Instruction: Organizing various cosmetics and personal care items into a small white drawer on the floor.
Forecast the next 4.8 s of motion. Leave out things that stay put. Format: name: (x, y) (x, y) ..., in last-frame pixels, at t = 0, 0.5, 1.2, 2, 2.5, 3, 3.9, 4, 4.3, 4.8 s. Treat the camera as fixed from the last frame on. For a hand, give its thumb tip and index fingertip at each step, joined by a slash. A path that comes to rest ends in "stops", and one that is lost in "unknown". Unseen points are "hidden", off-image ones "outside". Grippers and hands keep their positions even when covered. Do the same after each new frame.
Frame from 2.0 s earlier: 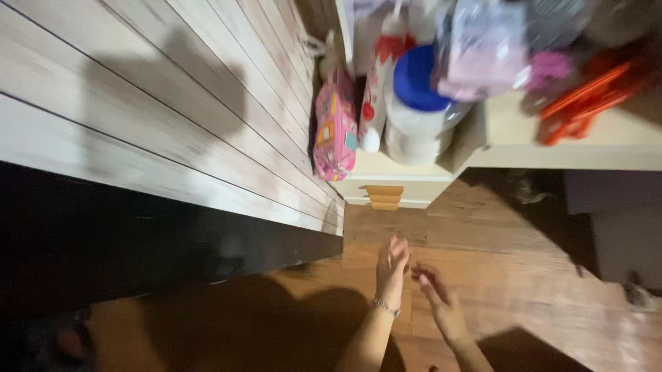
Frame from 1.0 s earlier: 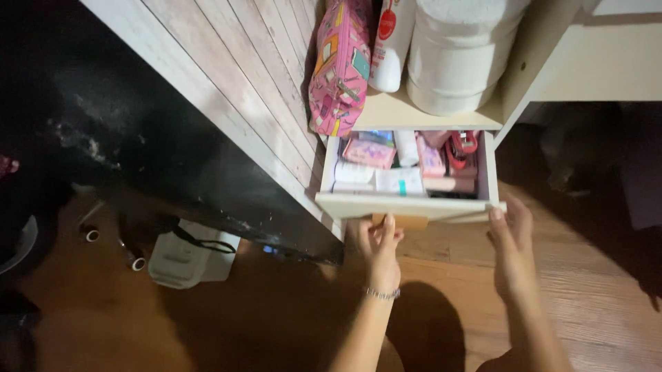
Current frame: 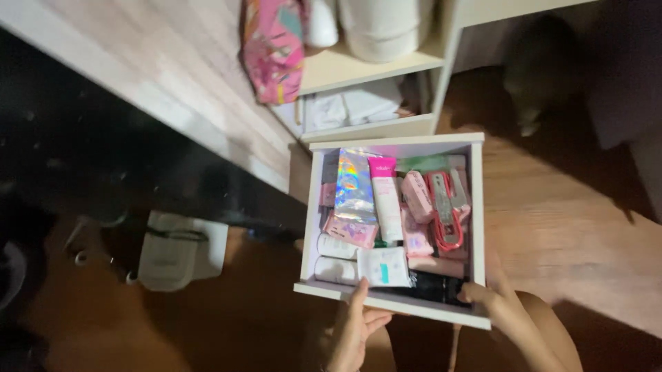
small white drawer: (393, 225) (543, 255) (578, 297) (587, 281) (527, 235) (555, 245) (597, 286) (613, 295) outside (603, 351)
left hand: (359, 283)/(368, 283) (484, 295)/(493, 297) (520, 296)/(517, 311) (499, 300)/(532, 328) (494, 276)/(532, 295) (524, 296)/(556, 318) (559, 353)/outside (557, 361)/outside (572, 366)/outside (514, 358)/(531, 371)
right hand: (467, 292)/(468, 260) (607, 366)/(628, 311) (604, 362)/(645, 347) (550, 313)/(646, 308) (498, 281)/(562, 246) (509, 285)/(585, 259) (555, 338)/(640, 306) (568, 343)/outside outside outside

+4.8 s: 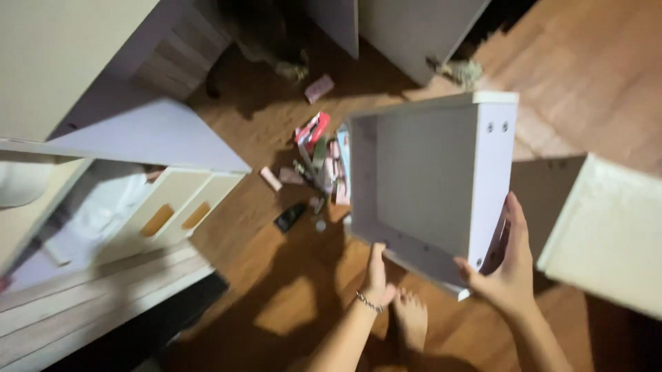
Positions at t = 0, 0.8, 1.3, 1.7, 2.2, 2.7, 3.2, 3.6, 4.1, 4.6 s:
small white drawer: (429, 188) (389, 271) (465, 258) (494, 274) (460, 318) (462, 269) (479, 289) (476, 287) (491, 350) (501, 291)
left hand: (383, 242)/(402, 239) outside unknown
right hand: (451, 260)/(513, 198) outside unknown

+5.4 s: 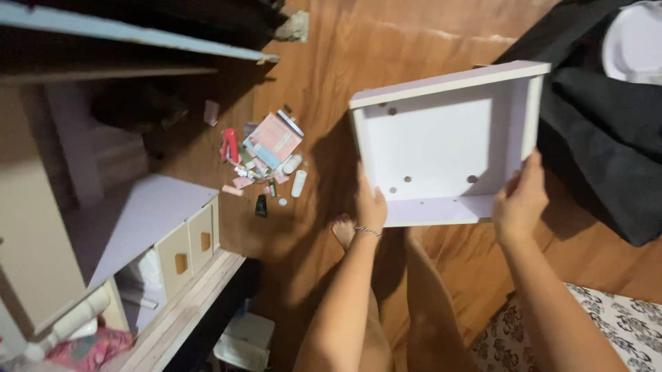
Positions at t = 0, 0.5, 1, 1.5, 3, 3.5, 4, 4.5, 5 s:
stack of false eyelash packs: (273, 138) (273, 138) (273, 138) (278, 153) (264, 177) (259, 184) stops
small silver coin: hidden hidden (243, 135) (243, 135) (264, 134) (265, 132) hidden hidden hidden
left hand: (377, 188)/(358, 160) (332, 242)/(309, 226) (292, 220)/(285, 212) (285, 156)/(279, 145) (279, 155)/(272, 149) (277, 161)/(267, 152) (275, 159)/(275, 155) (274, 155)/(274, 151) (269, 145)/(266, 142)
right hand: (515, 181)/(533, 147) (392, 248)/(390, 234) (302, 190)/(298, 188) (301, 143)/(293, 137) (299, 117)/(300, 110) (301, 114)/(304, 111) (275, 157)/(267, 151) (277, 147)/(279, 144) (287, 136)/(293, 129)

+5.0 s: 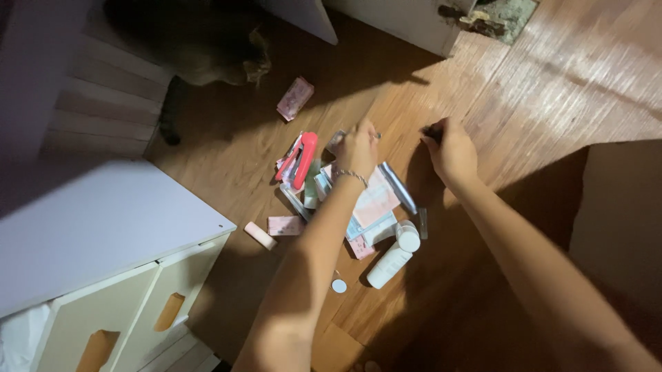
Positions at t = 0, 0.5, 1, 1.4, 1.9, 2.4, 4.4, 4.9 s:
black snap hair clip: (427, 131) (432, 145) (476, 207) outside outside hidden outside outside
small silver coin: (375, 135) (373, 127) (396, 151) hidden hidden hidden hidden hidden
left hand: (376, 138)/(372, 132) (379, 138)/(374, 132) (405, 154)/(396, 146) outside/(334, 364) outside outside unknown
right hand: (424, 136)/(440, 128) (427, 148)/(436, 143) (441, 196)/(444, 198) outside unknown

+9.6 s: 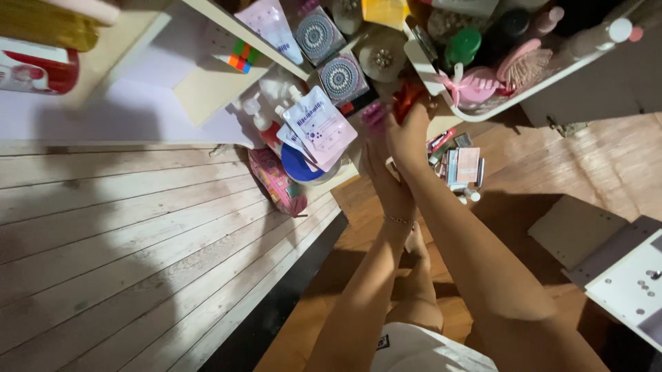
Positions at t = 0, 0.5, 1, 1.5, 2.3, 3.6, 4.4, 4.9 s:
stack of false eyelash packs: (463, 165) (463, 165) (463, 165) (457, 181) (474, 178) (631, 290) (631, 286) (635, 280)
orange hair clips: (405, 100) (391, 129) stops
left hand: (399, 157)/(371, 137) (417, 177)/(401, 159) (447, 242)/(450, 213) (437, 204)/(433, 191) (456, 202)/(451, 182) (616, 302)/(604, 277) (588, 304)/(578, 289) (487, 265)/(489, 264)
right hand: (390, 110)/(408, 104) (403, 163)/(440, 135) (463, 229)/(487, 210) (446, 199)/(463, 188) (470, 193)/(479, 187) (627, 304)/(628, 297) (619, 304)/(648, 302) (534, 275)/(549, 264)

